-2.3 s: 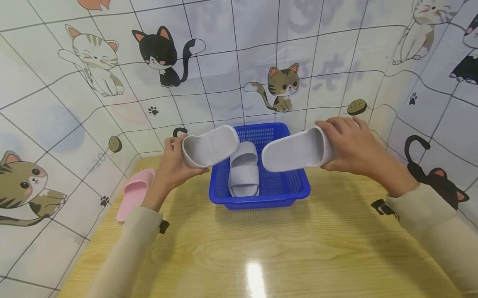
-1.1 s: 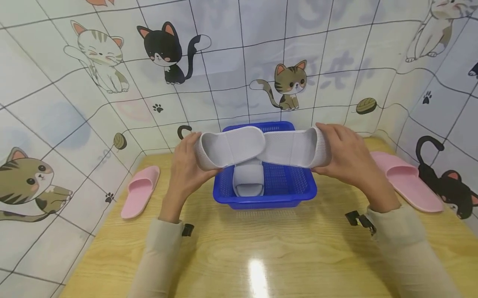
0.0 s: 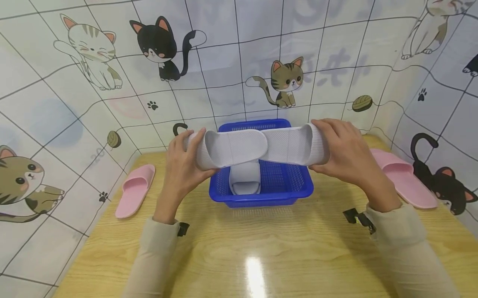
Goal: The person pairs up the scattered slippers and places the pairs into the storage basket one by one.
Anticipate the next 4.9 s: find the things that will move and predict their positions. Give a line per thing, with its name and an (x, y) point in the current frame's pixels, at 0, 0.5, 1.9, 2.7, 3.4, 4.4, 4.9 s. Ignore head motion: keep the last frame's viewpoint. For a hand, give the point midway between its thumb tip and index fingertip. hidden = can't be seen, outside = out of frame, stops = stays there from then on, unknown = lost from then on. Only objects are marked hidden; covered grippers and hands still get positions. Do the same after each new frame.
light gray slipper: (231, 148) (232, 149) (238, 149) (241, 150) (242, 150) (246, 152) (248, 152)
left hand: (214, 152) (214, 152) (219, 153) (222, 154) (224, 155) (227, 156) (229, 157)

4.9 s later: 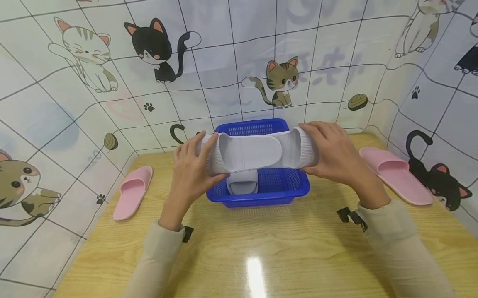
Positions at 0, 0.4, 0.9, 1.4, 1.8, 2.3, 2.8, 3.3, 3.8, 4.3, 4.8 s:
light gray slipper: (244, 152) (245, 152) (246, 152) (246, 152) (247, 153) (248, 154) (249, 154) (251, 156) stops

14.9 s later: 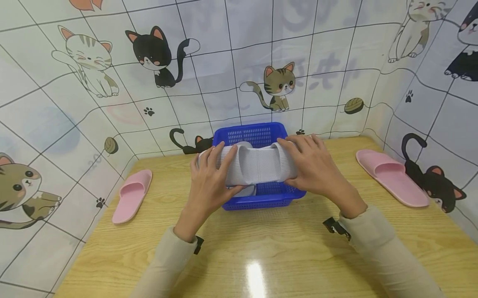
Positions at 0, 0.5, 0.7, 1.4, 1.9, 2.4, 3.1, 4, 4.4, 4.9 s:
light gray slipper: (284, 161) (284, 161) (284, 161) (284, 162) (284, 162) (283, 162) (283, 163) (280, 164) (280, 164) (275, 168)
right hand: (285, 162) (284, 163) (284, 163) (284, 163) (284, 163) (284, 163) (283, 163) (280, 165) (280, 165) (275, 170)

